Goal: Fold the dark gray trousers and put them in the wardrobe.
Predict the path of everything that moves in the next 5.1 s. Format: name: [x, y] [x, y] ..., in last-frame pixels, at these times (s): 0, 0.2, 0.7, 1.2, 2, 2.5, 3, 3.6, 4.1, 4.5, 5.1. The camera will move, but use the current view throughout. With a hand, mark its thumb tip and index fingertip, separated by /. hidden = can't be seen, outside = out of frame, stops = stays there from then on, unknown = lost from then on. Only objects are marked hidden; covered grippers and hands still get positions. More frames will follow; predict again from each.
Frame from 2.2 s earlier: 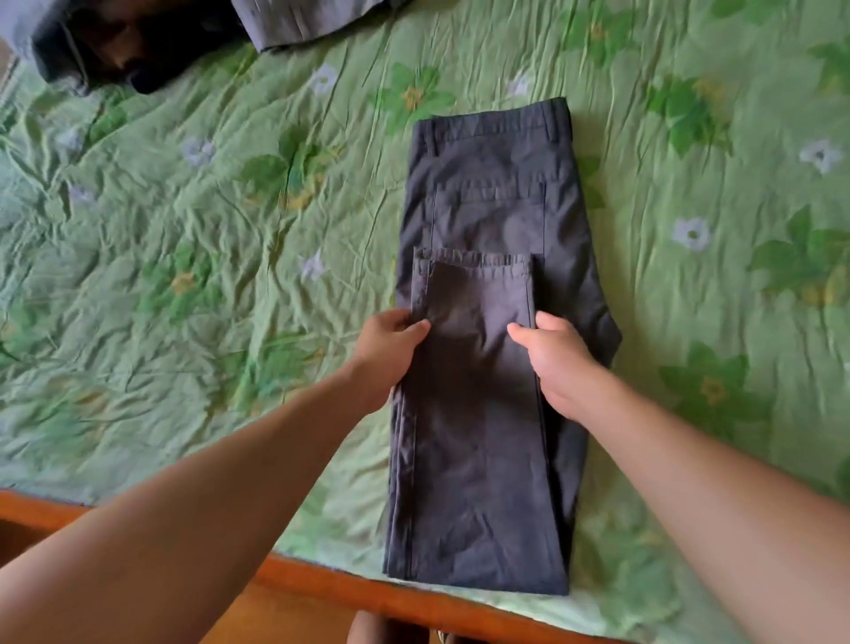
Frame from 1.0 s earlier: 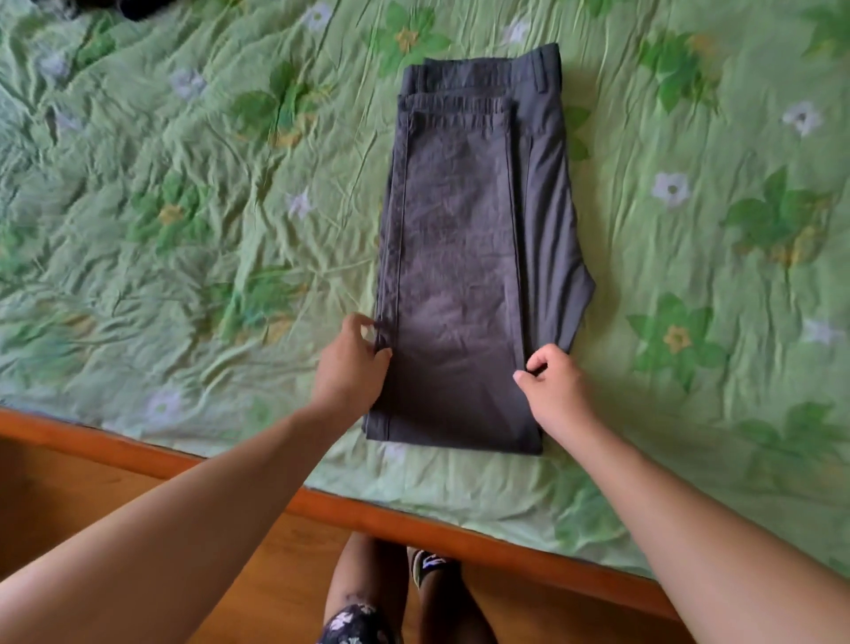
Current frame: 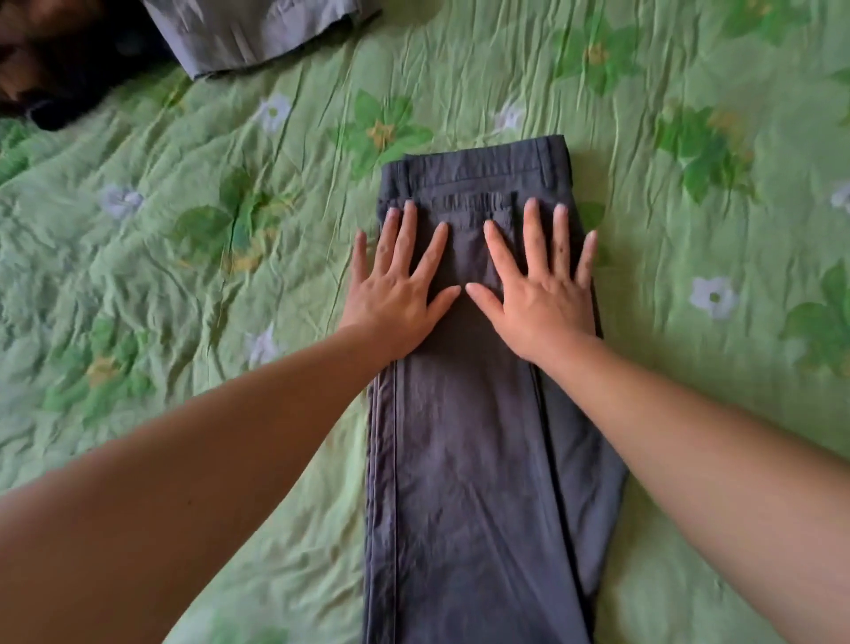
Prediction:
dark gray trousers: [481, 392] [484, 380] [476, 394] [488, 413] [488, 305] [492, 310] [491, 412] [496, 362] [485, 366] [484, 356] [489, 361]
left hand: [453, 286]/[437, 224] [458, 253]/[440, 194] [398, 403]/[391, 349] [349, 624]/[401, 576] [382, 274]/[382, 305] [400, 377]/[411, 369] [409, 531]/[403, 502] [402, 356]/[389, 334] [390, 420]/[368, 361] [442, 404]/[438, 342] [446, 277]/[431, 212]
right hand: [474, 284]/[496, 224] [471, 240]/[495, 184] [551, 384]/[568, 332] [600, 608]/[550, 565] [566, 288]/[552, 305] [556, 361]/[546, 333] [538, 501]/[548, 468] [551, 336]/[577, 291] [588, 412]/[613, 378] [504, 398]/[518, 327] [520, 267]/[557, 206]

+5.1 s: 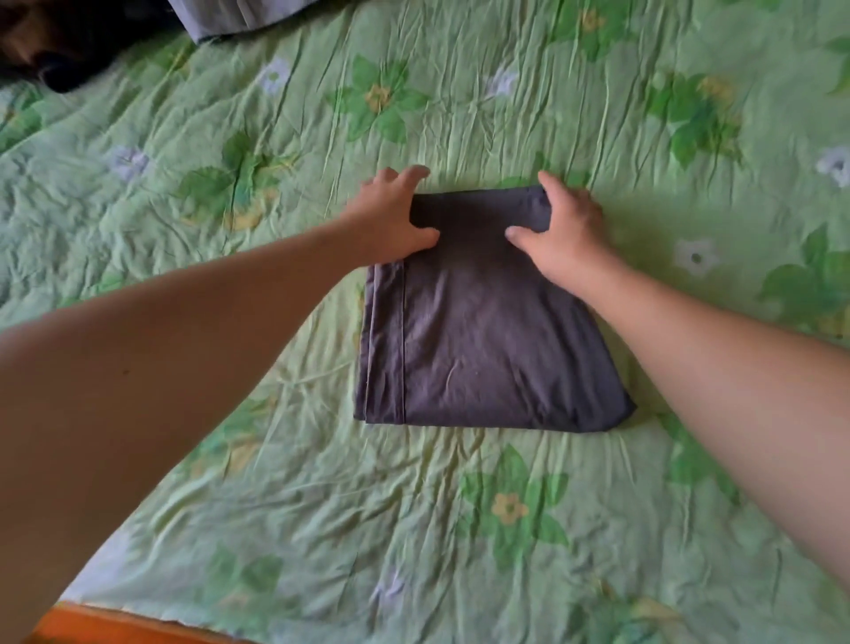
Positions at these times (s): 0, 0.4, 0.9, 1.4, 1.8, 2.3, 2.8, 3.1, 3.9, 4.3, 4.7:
dark gray trousers: [478, 319] [493, 304] [540, 368] [514, 351] [514, 344] [509, 344] [516, 350] [534, 361] hidden hidden hidden
left hand: [437, 235]/[424, 173] [406, 218]/[415, 194] [449, 482]/[460, 413] [487, 340]/[479, 277] [487, 315]/[479, 258] [478, 329]/[471, 274] [439, 338]/[423, 295] [450, 349]/[462, 294] unknown
right hand: [508, 227]/[546, 169] [565, 226]/[581, 189] [626, 507]/[595, 441] [514, 355]/[538, 287] [524, 305]/[541, 255] [511, 336]/[539, 285] [572, 347]/[579, 330] [584, 369]/[581, 329] unknown

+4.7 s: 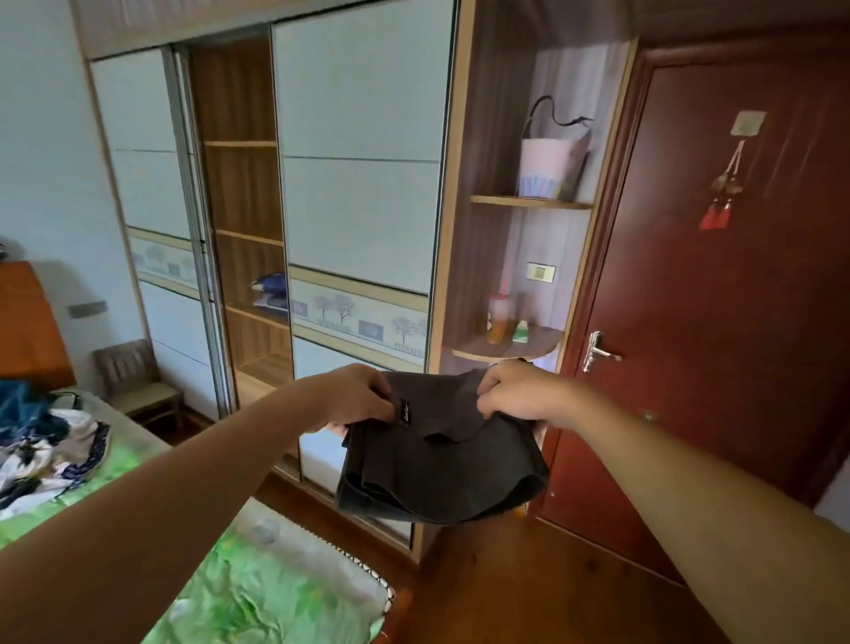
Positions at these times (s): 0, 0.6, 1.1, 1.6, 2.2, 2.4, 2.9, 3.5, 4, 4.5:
dark gray trousers: [442, 445] [414, 354] [356, 333] [338, 325] [271, 299] [244, 281] [226, 256] [217, 217] [242, 216] [255, 217]
left hand: [397, 411]/[398, 400] [382, 347]/[379, 340] [326, 330]/[319, 325] [312, 323]/[303, 324] [248, 295]/[240, 297] [222, 275]/[216, 277] [206, 251]/[201, 253] [207, 213]/[205, 215] [240, 215]/[242, 214] [259, 217]/[263, 214]
right hand: [486, 414]/[497, 411] [440, 341]/[439, 339] [369, 319]/[365, 320] [344, 312]/[341, 314] [280, 287]/[284, 285] [255, 271]/[257, 271] [240, 246]/[243, 246] [234, 213]/[237, 209] [263, 216]/[264, 213] [275, 218]/[276, 218]

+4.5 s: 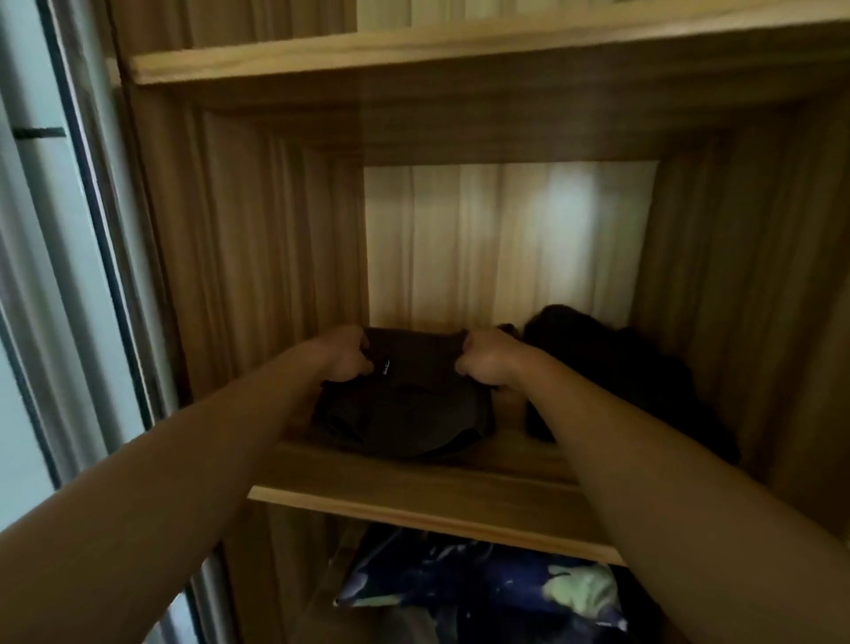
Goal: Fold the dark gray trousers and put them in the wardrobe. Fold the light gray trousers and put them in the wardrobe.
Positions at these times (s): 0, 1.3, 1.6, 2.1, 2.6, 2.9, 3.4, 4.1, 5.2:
dark gray trousers: [409, 394] [402, 348] [403, 348] [404, 373] [404, 373] [404, 373] [404, 373] hidden hidden
left hand: [370, 369]/[365, 348] [391, 376]/[379, 357] [385, 378]/[375, 360] [407, 420]/[395, 430] [472, 457]/[462, 425] [498, 460]/[492, 442] outside unknown
right hand: [457, 373]/[462, 373] [410, 379]/[423, 365] [420, 380]/[429, 375] [496, 424]/[500, 434] [569, 486]/[570, 473] [645, 511]/[661, 525] outside unknown

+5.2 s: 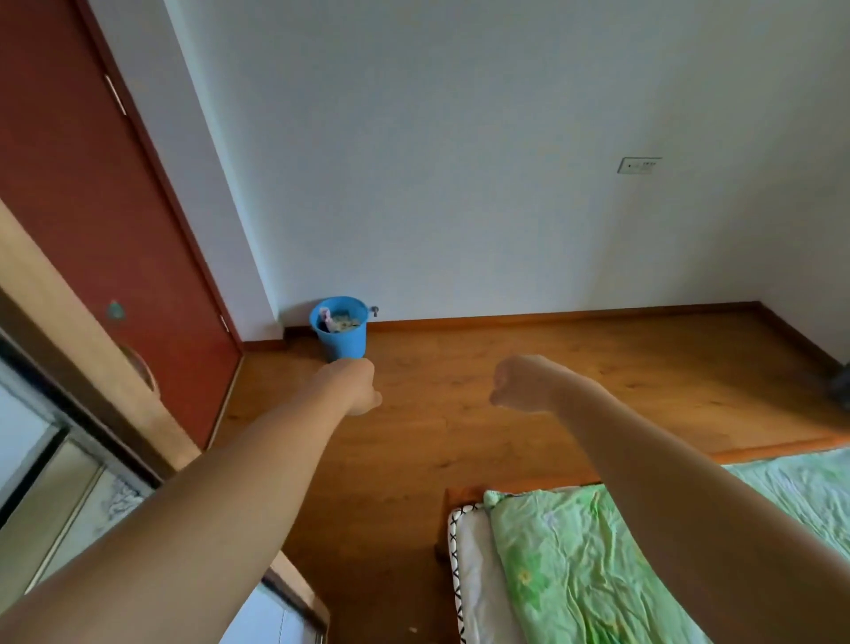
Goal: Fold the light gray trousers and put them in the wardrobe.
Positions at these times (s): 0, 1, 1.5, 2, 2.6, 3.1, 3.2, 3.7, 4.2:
left hand: [377, 396]/[364, 394] [466, 236]/[465, 237] [566, 231]/[566, 233] [715, 228]/[717, 228] outside outside outside outside outside
right hand: [496, 398]/[498, 391] [530, 251]/[538, 255] [611, 242]/[618, 249] [767, 255]/[777, 264] outside outside outside outside outside

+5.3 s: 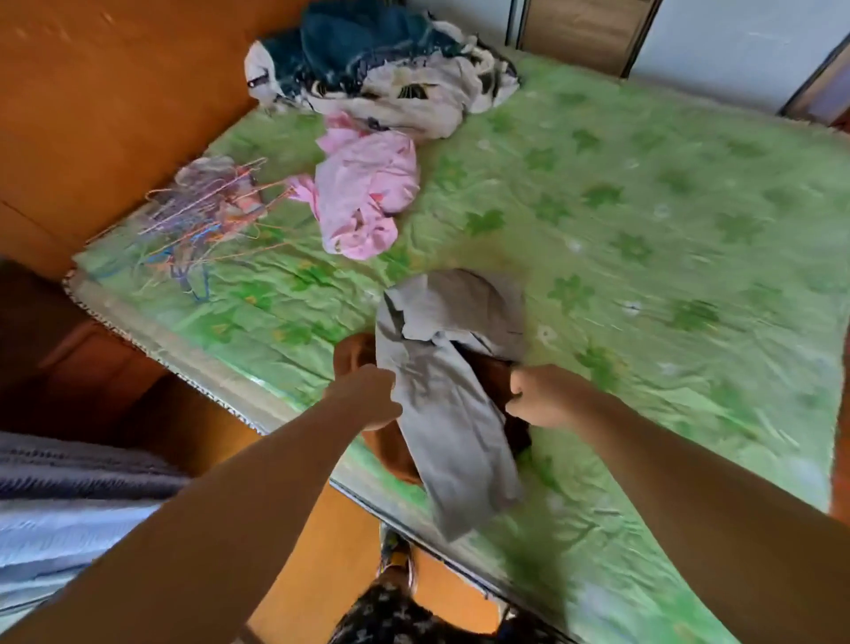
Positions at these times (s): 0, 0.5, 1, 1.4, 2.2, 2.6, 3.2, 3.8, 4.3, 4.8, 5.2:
light gray trousers: [441, 372] [441, 372] [446, 372] [453, 346] [666, 144] outside outside [689, 182] [649, 193] [708, 281] [665, 330]
left hand: [398, 407]/[392, 394] [457, 301]/[461, 291] [495, 297]/[519, 288] [480, 268]/[500, 265] outside outside outside outside outside [504, 37]/[510, 48] [493, 180]/[491, 116]
right hand: [514, 403]/[522, 401] [520, 350]/[529, 348] [505, 353]/[508, 345] [529, 319]/[530, 313] outside outside outside [769, 112]/[740, 137] outside outside outside

